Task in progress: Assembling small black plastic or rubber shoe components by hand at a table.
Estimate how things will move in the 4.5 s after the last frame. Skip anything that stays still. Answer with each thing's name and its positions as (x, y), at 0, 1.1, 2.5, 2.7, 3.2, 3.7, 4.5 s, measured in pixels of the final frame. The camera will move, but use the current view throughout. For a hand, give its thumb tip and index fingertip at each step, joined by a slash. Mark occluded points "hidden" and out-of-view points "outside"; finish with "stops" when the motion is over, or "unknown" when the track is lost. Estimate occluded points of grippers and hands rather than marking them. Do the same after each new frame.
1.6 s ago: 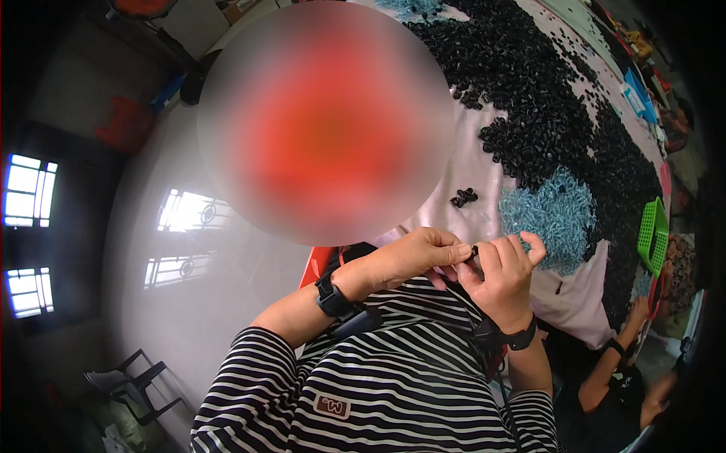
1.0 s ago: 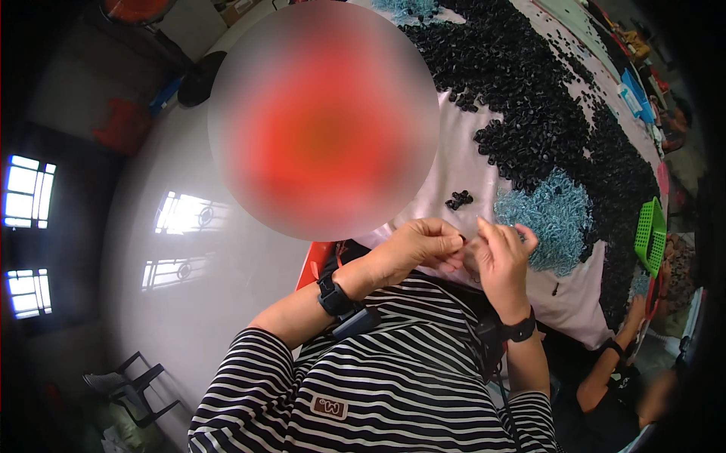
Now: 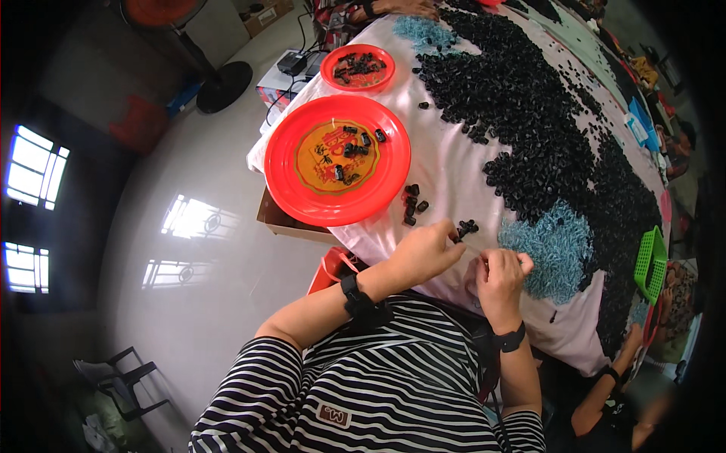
black cylindrical plastic housing: (456, 238) (464, 254) (471, 274) (469, 277) (466, 269) (465, 269) (464, 276)
left hand: (459, 249)/(448, 239) (459, 252)/(469, 254) (470, 280)/(472, 274) (467, 281)/(466, 277) (463, 276)/(462, 272) (462, 273)/(461, 269) (463, 280)/(461, 278)
right hand: (484, 260)/(486, 255) (479, 263)/(477, 261) (481, 278)/(484, 272) (476, 281)/(477, 275) (475, 267)/(477, 268) (474, 270)/(475, 268) (478, 231)/(479, 224)

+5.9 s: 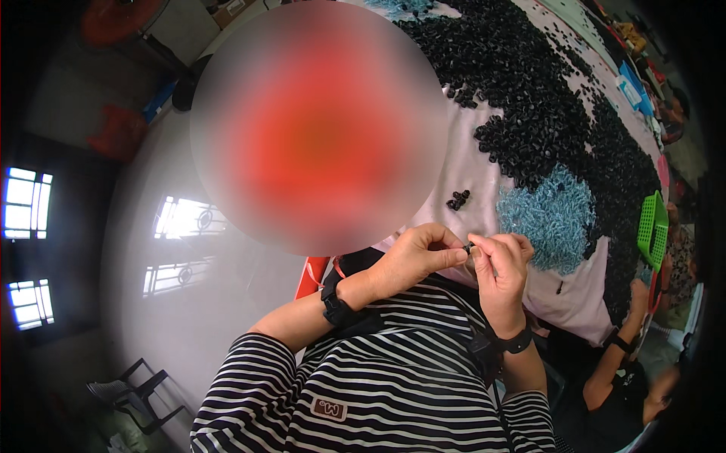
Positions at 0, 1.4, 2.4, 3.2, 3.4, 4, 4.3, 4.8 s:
black cylindrical plastic housing: (465, 249) (469, 256) (470, 253) hidden hidden (469, 265) (472, 261) (468, 255)
left hand: (463, 255)/(460, 251) (465, 260)/(463, 256) (466, 260)/(462, 257) (468, 252)/(467, 263) (468, 252)/(467, 263) (467, 255)/(455, 276) (469, 256)/(461, 272) (465, 263)/(455, 279)
right hand: (478, 249)/(475, 239) (486, 254)/(483, 245) (477, 263)/(477, 241) (461, 273)/(470, 248) (461, 273)/(472, 249) (462, 272)/(472, 266) (464, 269)/(476, 253) (460, 278)/(470, 266)

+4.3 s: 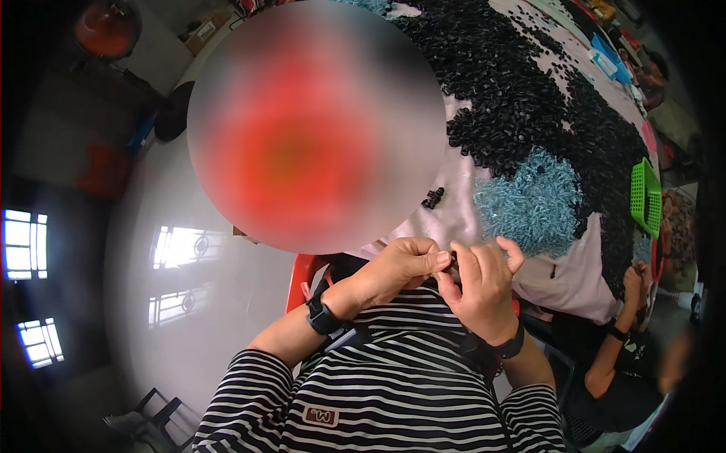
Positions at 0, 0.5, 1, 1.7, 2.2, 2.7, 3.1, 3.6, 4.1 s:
black cylindrical plastic housing: (453, 257) (448, 252) (443, 247) (431, 245) (434, 243) (433, 241) (423, 232) (334, 150) hidden
left hand: (448, 253)/(444, 270) (446, 260)/(438, 277) (439, 247)/(440, 254) (424, 228)/(443, 252) (429, 229)/(448, 249) (424, 220)/(447, 247) (412, 207)/(437, 240) (348, 157)/(339, 139) (383, 214)/(383, 202)
right hand: (445, 267)/(455, 249) (443, 276)/(450, 263) (513, 214)/(518, 200) (512, 209)/(512, 209) (490, 211)/(491, 200) (469, 222)/(469, 212) (476, 223)/(478, 220) (496, 221)/(496, 218) (495, 218)/(492, 210)

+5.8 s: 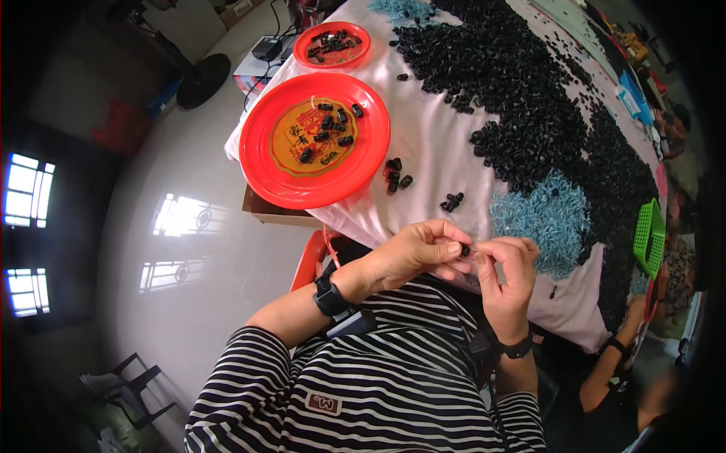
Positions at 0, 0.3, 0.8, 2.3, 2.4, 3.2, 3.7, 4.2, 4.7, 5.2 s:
black cylindrical plastic housing: (464, 249) (464, 250) (465, 250) (465, 296) (465, 296) (464, 251) (462, 252) (462, 250) (463, 253) (464, 256)
left hand: (458, 245)/(468, 242) (457, 249)/(464, 242) (460, 255)/(464, 246) (461, 305)/(467, 297) (461, 305)/(468, 297) (462, 260)/(463, 249) (461, 261)/(462, 250) (458, 259)/(457, 252) (461, 253)/(464, 260) (463, 255)/(462, 278)
right hand: (481, 252)/(485, 246) (477, 254)/(479, 248) (476, 252)/(478, 244) (449, 213)/(446, 199) (449, 213)/(445, 200) (484, 249)/(484, 236) (477, 250)/(475, 238) (468, 265)/(472, 238) (458, 268)/(468, 244) (460, 268)/(470, 252)

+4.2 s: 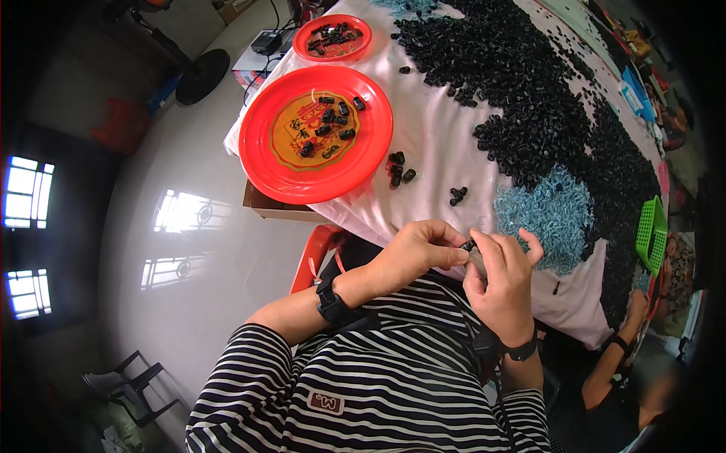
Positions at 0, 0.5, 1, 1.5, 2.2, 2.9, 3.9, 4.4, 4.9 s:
black cylindrical plastic housing: (467, 246) (469, 249) (470, 252) (468, 253) (451, 237) hidden hidden hidden hidden
black cylindrical plastic housing: (408, 176) (408, 176) (408, 176) (408, 176) (408, 176) hidden (467, 241) stops
left hand: (463, 254)/(461, 247) (466, 248)/(468, 255) (468, 250)/(467, 273) (462, 246)/(471, 254) (446, 217)/(462, 242) (425, 191)/(411, 186) (463, 243)/(468, 241) (464, 242)/(467, 243) (465, 242)/(465, 247)
right hand: (473, 260)/(477, 234) (463, 263)/(473, 240) (465, 264)/(475, 247) (464, 257)/(475, 238) (480, 227)/(485, 219) (488, 230)/(492, 227) (477, 243)/(481, 237) (475, 244)/(476, 236) (477, 243)/(473, 234)

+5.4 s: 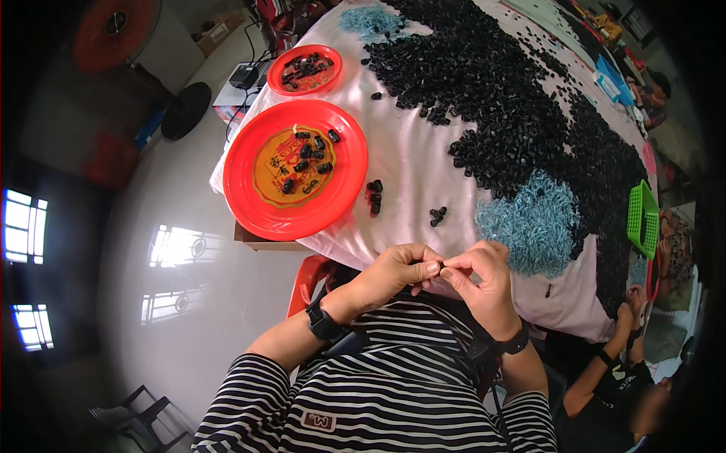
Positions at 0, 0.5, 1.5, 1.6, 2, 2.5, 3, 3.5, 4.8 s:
black cylindrical plastic housing: (440, 265) (439, 276) (443, 291) (443, 291) (441, 271) (448, 268) (447, 266) (447, 264) hidden
left hand: (438, 264)/(442, 271) (439, 273)/(441, 281) (443, 289)/(450, 294) (442, 288)/(448, 292) (436, 268)/(451, 271) (445, 268)/(451, 266) (444, 268)/(447, 268) (442, 264)/(445, 269) (445, 276)/(437, 300)
right hand: (448, 272)/(450, 267) (445, 278)/(448, 269) (458, 243)/(457, 233) (453, 257)/(451, 246) (460, 270)/(459, 258) (466, 267)/(466, 254) (457, 266)/(457, 257) (450, 279)/(454, 253) (439, 294)/(450, 295)

